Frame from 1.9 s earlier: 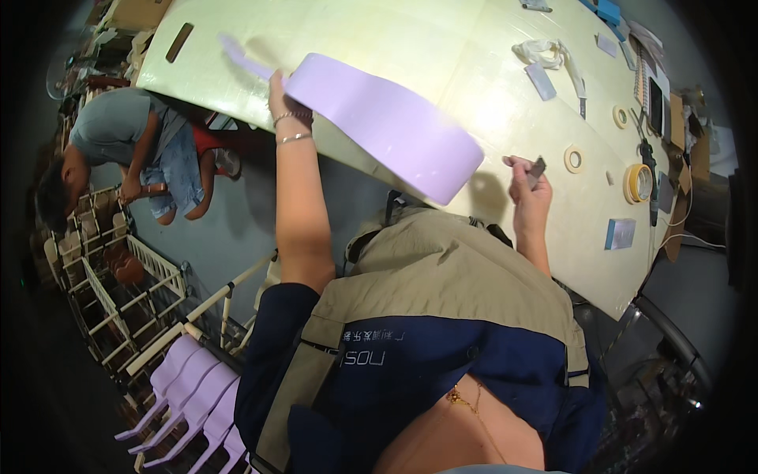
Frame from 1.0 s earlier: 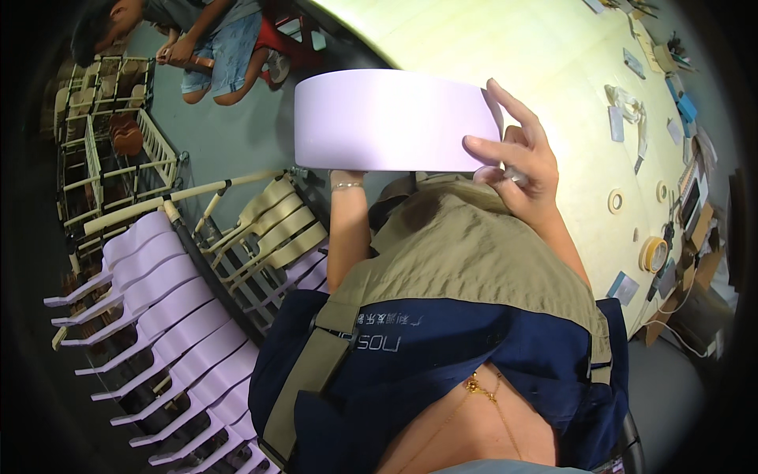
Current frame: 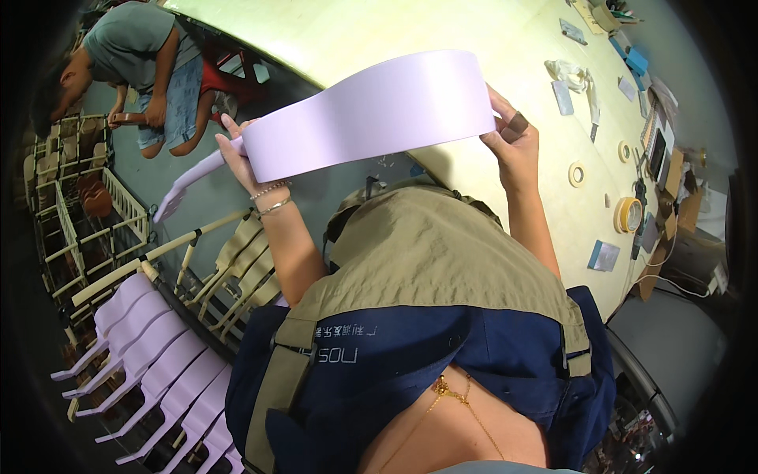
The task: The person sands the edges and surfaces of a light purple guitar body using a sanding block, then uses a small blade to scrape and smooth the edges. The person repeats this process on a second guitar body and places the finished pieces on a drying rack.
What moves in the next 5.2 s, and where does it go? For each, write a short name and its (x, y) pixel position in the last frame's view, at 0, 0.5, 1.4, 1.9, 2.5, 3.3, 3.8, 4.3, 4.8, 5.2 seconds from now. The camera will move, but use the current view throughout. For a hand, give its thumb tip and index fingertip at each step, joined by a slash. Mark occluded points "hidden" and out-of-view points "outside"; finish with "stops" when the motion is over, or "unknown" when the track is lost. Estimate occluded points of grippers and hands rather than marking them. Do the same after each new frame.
light purple ukulele body: (355, 118) (368, 113) (362, 111) (460, 70) (375, 51) (385, 69) (387, 75) (412, 22) stops
folded gray sandpaper: (515, 126) (524, 124) (509, 142) (501, 150) (516, 152) (615, 208) (516, 46) (499, 4) outside outside
small white filler stick: (606, 200) (606, 200) (606, 200) (606, 200) (606, 200) (616, 191) (498, 5) outside outside outside
left hand: (216, 139)/(230, 113) (189, 117)/(200, 84) (181, 117)/(213, 58) outside outside (475, 52)/(470, 62) (465, 36)/(463, 45) outside outside outside
right hand: (473, 131)/(481, 90) (508, 124)/(488, 115) (536, 132)/(508, 117) (525, 144)/(500, 144) (502, 151)/(489, 141) (604, 188)/(607, 191) (493, 31)/(489, 34) outside/(476, 4) outside/(472, 8) outside/(475, 6)

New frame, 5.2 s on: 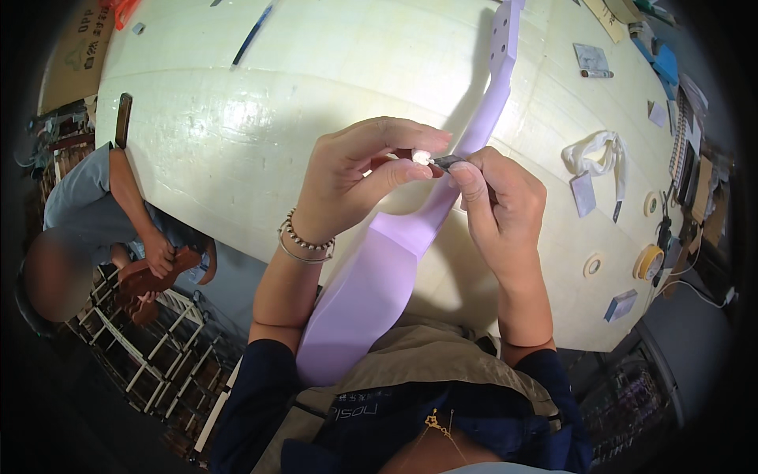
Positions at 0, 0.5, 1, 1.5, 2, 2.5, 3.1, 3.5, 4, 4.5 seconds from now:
folded gray sandpaper: (448, 162) (445, 169) (448, 230) (428, 251) stops
small white filler stick: (422, 158) (421, 163) (397, 173) (414, 196) (410, 192) (405, 194) (423, 189) (414, 192) (413, 191) (402, 194)
left hand: (412, 170)/(430, 146) (420, 176)/(440, 153) (427, 145)/(441, 142) (453, 163)/(466, 185) (455, 161)/(471, 185) (450, 157)/(469, 181) (470, 150)/(485, 175) (457, 159)/(471, 184) (457, 160)/(472, 183) (449, 155)/(468, 185)
right hand: (447, 165)/(460, 182) (447, 170)/(457, 196) (459, 232)/(453, 220) (453, 256)/(432, 242) stops

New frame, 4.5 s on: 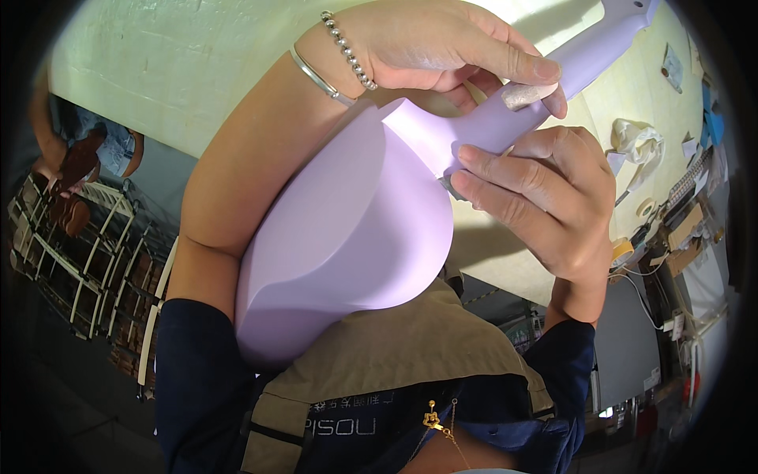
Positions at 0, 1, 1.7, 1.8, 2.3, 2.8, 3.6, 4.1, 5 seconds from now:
light purple ukulele body: (377, 205) (376, 203) (375, 205) (376, 203) (376, 207) (377, 206) (379, 205) (380, 205) (399, 190)
folded gray sandpaper: (451, 185) (451, 183) (448, 181) (446, 180) (459, 192) (451, 185) (451, 186) (452, 186) (616, 208)
small white filler stick: (528, 94) (529, 93) (529, 93) (529, 93) (529, 95) (530, 94) (531, 93) (531, 91) (614, 172)
left hand: (558, 62)/(555, 113) (550, 69)/(543, 109) (562, 59)/(554, 112) (566, 59)/(558, 112) (549, 63)/(547, 109) (559, 66)/(554, 114) (561, 41)/(562, 107) (557, 64)/(555, 112) (519, 78)/(509, 15)
right hand: (488, 199)/(473, 170) (490, 200)/(476, 168) (488, 199)/(474, 168) (485, 198)/(471, 167) (495, 203)/(479, 173) (484, 201)/(474, 171) (490, 200)/(477, 170) (491, 199)/(478, 171) (610, 177)/(610, 169)

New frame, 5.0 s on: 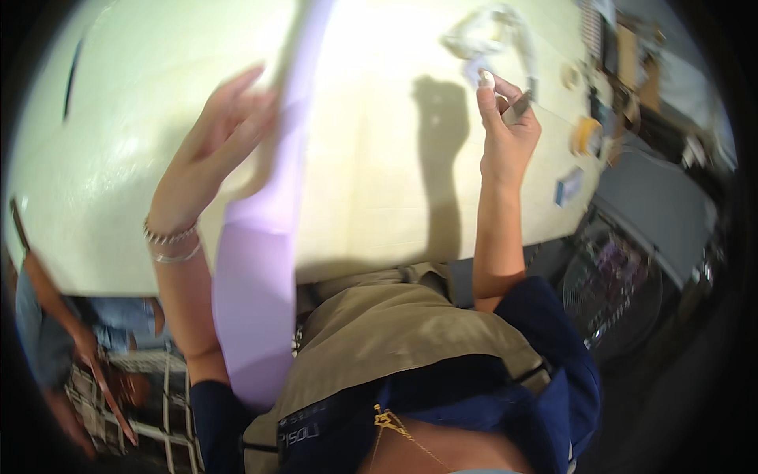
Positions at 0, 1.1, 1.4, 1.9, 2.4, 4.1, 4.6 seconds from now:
light purple ukulele body: (258, 249) (220, 250) (225, 241) (235, 275) (274, 320) (210, 226) (214, 232)
folded gray sandpaper: (516, 109) hidden hidden hidden hidden (241, 285) (225, 266)
right hand: (483, 89)/(483, 81) (392, 177)/(389, 190) (410, 165)/(403, 176) (455, 156)/(433, 157) (456, 153)/(433, 140) (255, 289)/(242, 281) (239, 269)/(219, 268)

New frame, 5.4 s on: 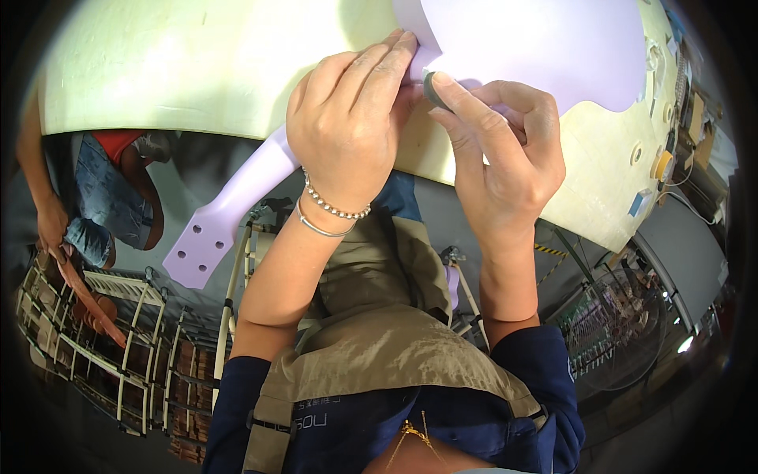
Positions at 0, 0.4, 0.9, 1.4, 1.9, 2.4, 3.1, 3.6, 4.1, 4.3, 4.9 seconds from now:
light purple ukulele body: (497, 41) (495, 45) (496, 46) (495, 49) (494, 48) (495, 49) (501, 56) (501, 62) stops
folded gray sandpaper: (435, 90) (446, 86) (436, 89) (438, 93) (438, 92) (440, 96) (458, 148) (433, 96) (439, 106) (434, 96) (434, 98)
left hand: (405, 82)/(404, 47) (402, 81)/(407, 42) (410, 84)/(406, 46) (409, 82)/(407, 47) (403, 81)/(405, 47) (404, 83)/(407, 47) (425, 85)/(404, 49) (396, 86)/(416, 45) (402, 84)/(414, 46) stops
right hand: (442, 109)/(449, 79) (454, 107)/(456, 83) (456, 112)/(447, 86) (465, 116)/(444, 89) (462, 114)/(448, 89) (463, 116)/(444, 92) (449, 158)/(459, 136) (426, 126)/(440, 99) (433, 133)/(442, 107) (437, 127)/(445, 100) (443, 137)/(443, 105)

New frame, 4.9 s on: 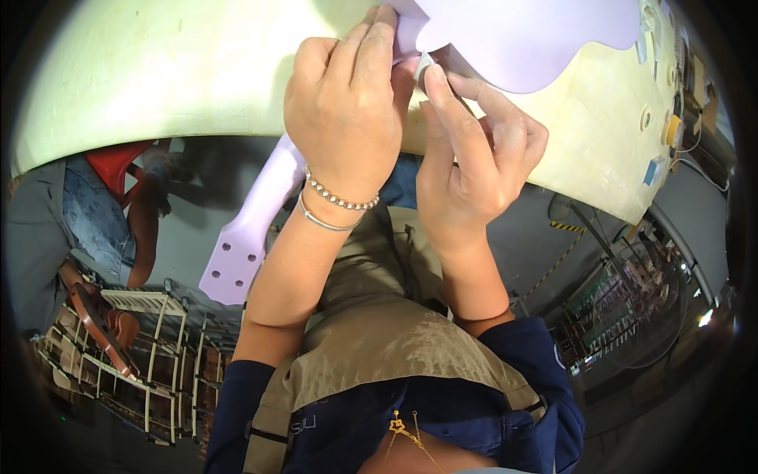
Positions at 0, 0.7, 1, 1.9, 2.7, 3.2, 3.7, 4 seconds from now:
light purple ukulele body: (493, 31) (492, 32) (494, 30) outside outside outside outside outside
folded gray sandpaper: (424, 71) (431, 64) (412, 79) (676, 100) (661, 50) (698, 105) (646, 74) hidden
small white filler stick: hidden hidden hidden hidden (641, 89) (670, 146) (619, 102) (606, 89)
left hand: (391, 61)/(395, 22) (389, 62)/(391, 23) (390, 63)/(390, 24) (299, 164)/(317, 136) (54, 345)/(34, 221) unknown
right hand: (439, 112)/(433, 76) (439, 99)/(435, 70) (433, 112)/(423, 81) (674, 104)/(656, 86) (666, 61)/(645, 49) (701, 116)/(682, 101) (645, 85)/(632, 71) (636, 73)/(618, 43)

